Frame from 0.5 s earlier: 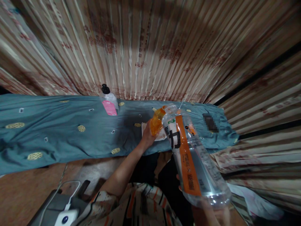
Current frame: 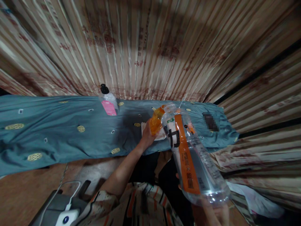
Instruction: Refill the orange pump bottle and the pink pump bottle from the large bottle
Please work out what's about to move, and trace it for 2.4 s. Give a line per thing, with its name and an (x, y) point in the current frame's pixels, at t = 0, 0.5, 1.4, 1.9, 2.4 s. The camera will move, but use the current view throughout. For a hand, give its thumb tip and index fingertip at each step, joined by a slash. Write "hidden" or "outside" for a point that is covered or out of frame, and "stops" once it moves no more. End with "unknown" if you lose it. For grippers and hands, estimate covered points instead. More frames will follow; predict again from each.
right hand: (193, 196)/(201, 184) (191, 198)/(201, 183) (196, 190)/(202, 181) unknown

